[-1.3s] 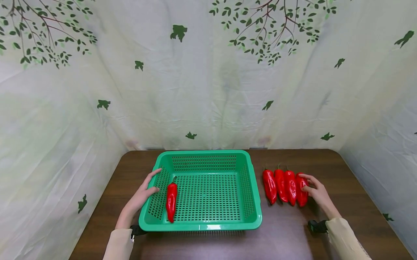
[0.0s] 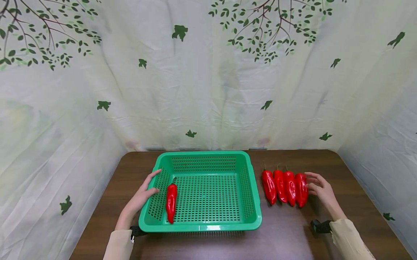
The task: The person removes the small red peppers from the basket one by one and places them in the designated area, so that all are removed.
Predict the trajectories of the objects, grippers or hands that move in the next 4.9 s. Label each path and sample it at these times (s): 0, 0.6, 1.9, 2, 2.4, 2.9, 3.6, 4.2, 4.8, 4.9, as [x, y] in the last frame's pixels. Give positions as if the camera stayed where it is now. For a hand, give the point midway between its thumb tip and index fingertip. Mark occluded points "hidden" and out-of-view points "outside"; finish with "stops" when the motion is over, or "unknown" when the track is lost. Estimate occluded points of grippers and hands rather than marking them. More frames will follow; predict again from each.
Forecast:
right hand: [301, 178] [292, 169] [258, 161] [255, 161] [242, 161] [228, 162] [211, 166] [197, 171] [183, 177] [181, 178]

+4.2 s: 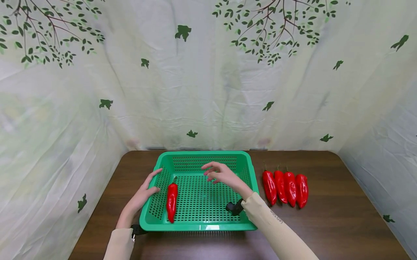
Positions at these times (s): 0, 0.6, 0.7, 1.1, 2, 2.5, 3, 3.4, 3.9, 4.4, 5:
small red pepper: [172, 201] [172, 201] [172, 201] [172, 201] [172, 201] [172, 201] [171, 204] [170, 204] [169, 204] [176, 199] [180, 197]
right hand: [199, 171] [184, 177] [182, 177] [175, 179] [168, 185] [165, 189] [163, 192] [164, 191] [164, 191] [169, 186] [174, 183]

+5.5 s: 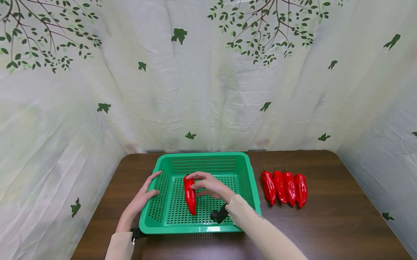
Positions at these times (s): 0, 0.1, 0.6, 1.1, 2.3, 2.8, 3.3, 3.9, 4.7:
small red pepper: [190, 195] [192, 194] [201, 191] [208, 187] [228, 179] [236, 178] [246, 176] [255, 177] [267, 177]
right hand: [183, 182] [185, 181] [194, 177] [202, 174] [222, 165] [231, 164] [241, 163] [252, 163] [263, 163]

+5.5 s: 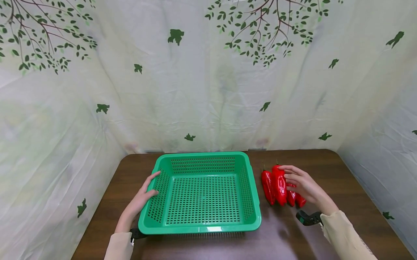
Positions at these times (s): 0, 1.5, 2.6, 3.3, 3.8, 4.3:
small red pepper: [280, 185] [303, 191] [315, 192] [311, 193] [311, 193] hidden
right hand: [275, 171] [298, 178] [310, 178] [305, 181] [308, 182] unknown

